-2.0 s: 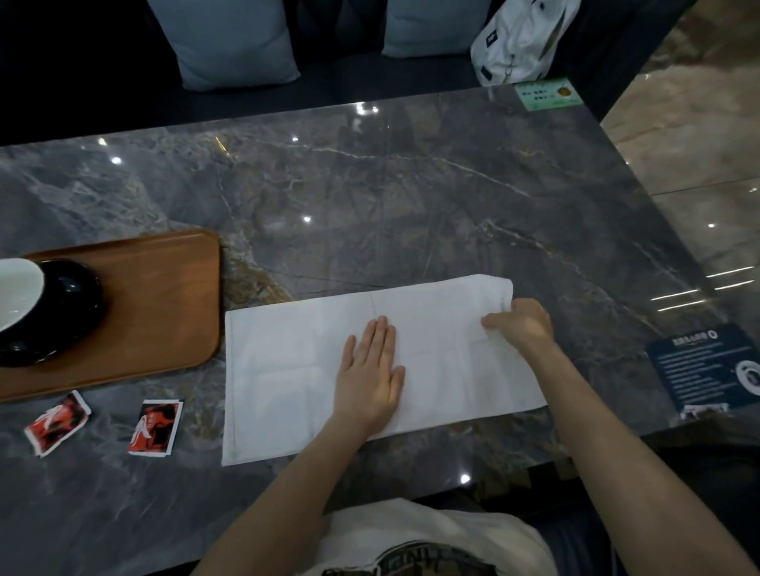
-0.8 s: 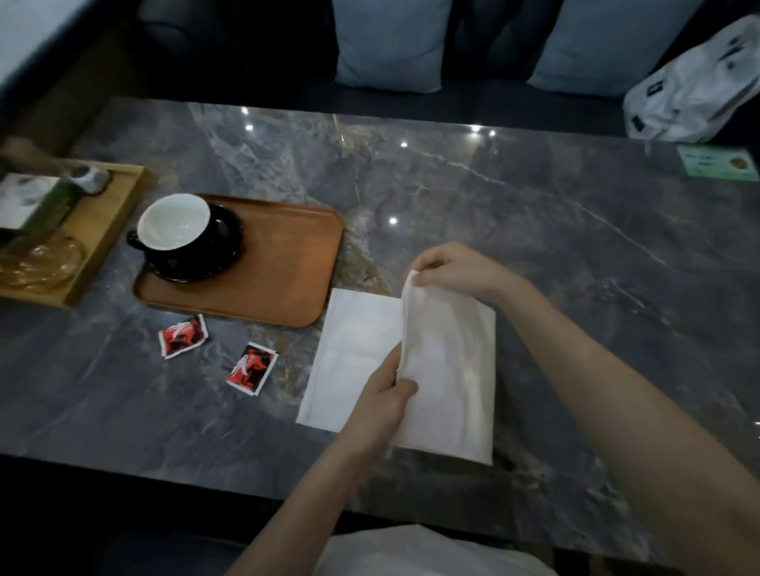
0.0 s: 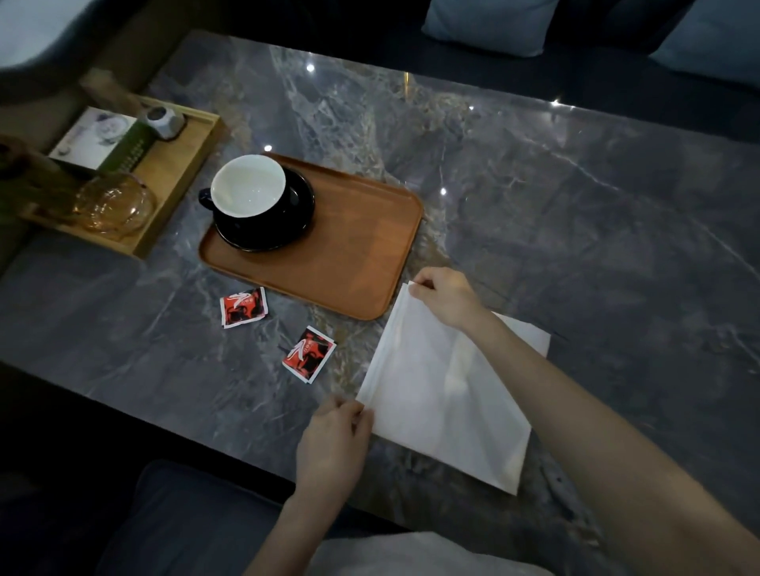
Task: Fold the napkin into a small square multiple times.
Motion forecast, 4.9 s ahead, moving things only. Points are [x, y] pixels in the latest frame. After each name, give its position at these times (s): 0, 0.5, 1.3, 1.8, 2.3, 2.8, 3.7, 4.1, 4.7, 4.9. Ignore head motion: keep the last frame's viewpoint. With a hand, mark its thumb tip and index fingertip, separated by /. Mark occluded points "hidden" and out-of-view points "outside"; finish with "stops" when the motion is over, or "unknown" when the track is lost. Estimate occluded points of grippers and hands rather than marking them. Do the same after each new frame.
left hand: [367, 403]/[366, 419] [359, 399]/[340, 395] [425, 351]/[418, 319] [420, 353]/[420, 320] [439, 365]/[433, 328] [418, 389]/[405, 350] [427, 303]/[438, 292] [412, 296]/[417, 279] [412, 299]/[416, 285] [416, 291]/[421, 288]
right hand: [411, 284]/[411, 290] [407, 285]/[408, 283] [475, 354]/[494, 321] [414, 361]/[428, 342] [481, 406]/[518, 383] [478, 412]/[518, 383] [532, 379]/[530, 363] [545, 336]/[535, 323] [532, 353]/[529, 337] [544, 338]/[533, 332]

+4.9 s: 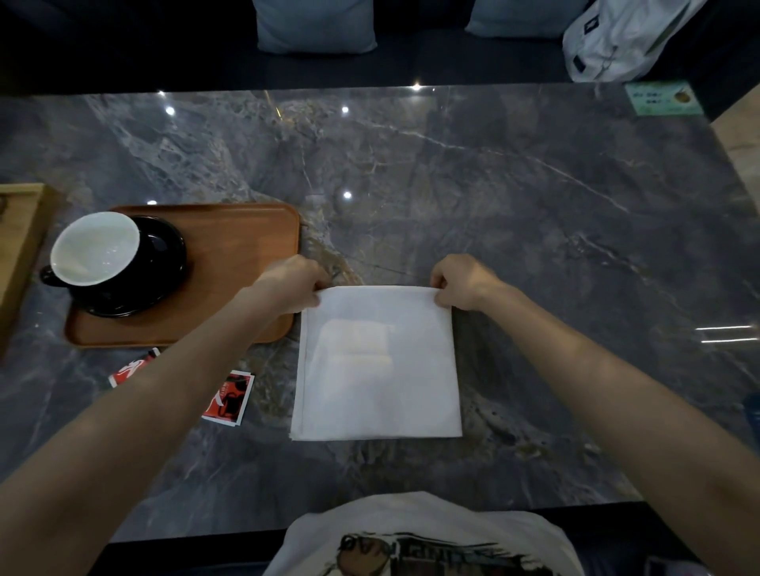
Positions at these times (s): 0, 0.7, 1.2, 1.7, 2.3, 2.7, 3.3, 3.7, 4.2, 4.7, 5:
white cloth napkin: [376, 361] [383, 383] stops
left hand: [315, 294]/[321, 289] [297, 368]/[315, 357] [310, 426]/[319, 411] [328, 421]/[324, 410] [366, 385]/[351, 350] [334, 384]/[318, 342] [335, 383]/[318, 344] [380, 382]/[368, 345] [383, 381]/[372, 337] [379, 380]/[369, 349] [379, 383]/[370, 352]
right hand: [442, 295]/[433, 293] [473, 361]/[467, 353] [475, 426]/[451, 388] [446, 406]/[447, 396] [382, 376]/[396, 326] [424, 373]/[449, 334] [435, 389]/[455, 340] [438, 383]/[467, 336] [432, 380]/[458, 327] [446, 354]/[455, 340] [449, 352]/[445, 354]

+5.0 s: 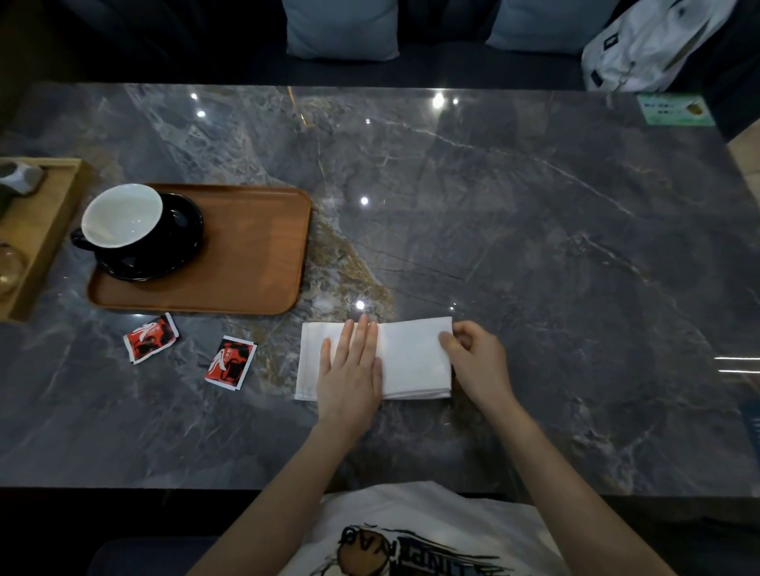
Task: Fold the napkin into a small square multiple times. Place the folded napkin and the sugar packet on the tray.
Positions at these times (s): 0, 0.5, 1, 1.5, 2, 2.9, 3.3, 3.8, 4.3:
white cloth napkin: [379, 359] [367, 355] [352, 355] [342, 355] [329, 360] [335, 358] [336, 358] [336, 359] [246, 292]
left hand: [374, 361]/[368, 333] [390, 399]/[379, 371] [408, 368]/[363, 323] [335, 373]/[323, 355] [293, 368]/[304, 392] [298, 367]/[291, 376] [298, 370]/[289, 375] [302, 377]/[295, 392] [220, 279]/[236, 281]
right hand: [443, 334]/[439, 336] [417, 322]/[403, 308] [393, 310]/[374, 314] [314, 313]/[319, 321] [299, 320]/[307, 323] [331, 355]/[359, 316] [350, 355]/[378, 318] [339, 326]/[344, 320] [244, 260]/[239, 259]

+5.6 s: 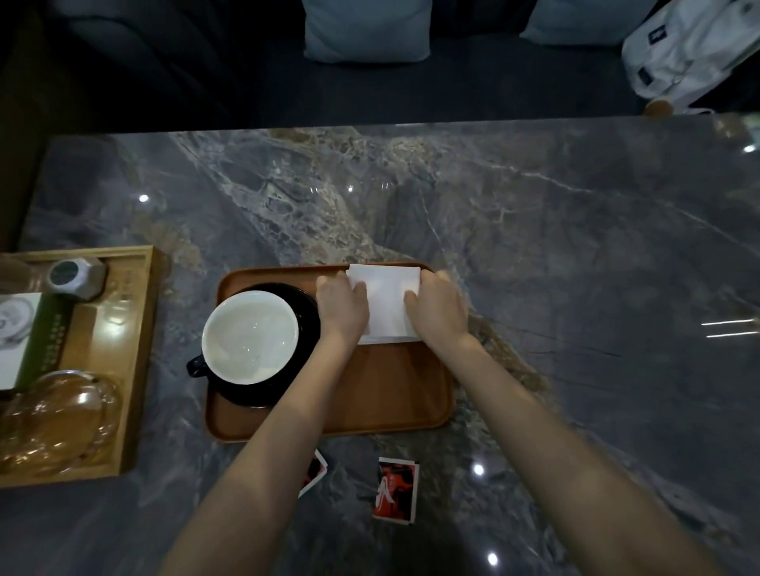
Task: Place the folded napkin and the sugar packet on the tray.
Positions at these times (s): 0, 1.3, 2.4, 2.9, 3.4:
red sugar packet: [309, 472] [295, 469] [412, 391] [407, 399] [410, 404]
red sugar packet: [395, 490] [392, 504] [416, 391] [410, 400] [413, 404]
left hand: [355, 282]/[346, 291] [290, 486]/[272, 468] [394, 371]/[397, 360] [385, 375]/[396, 363] [386, 378]/[394, 376]
right hand: [415, 288]/[417, 281] [391, 504]/[372, 456] [427, 389]/[420, 383] [421, 388]/[416, 376] [428, 390]/[419, 377]

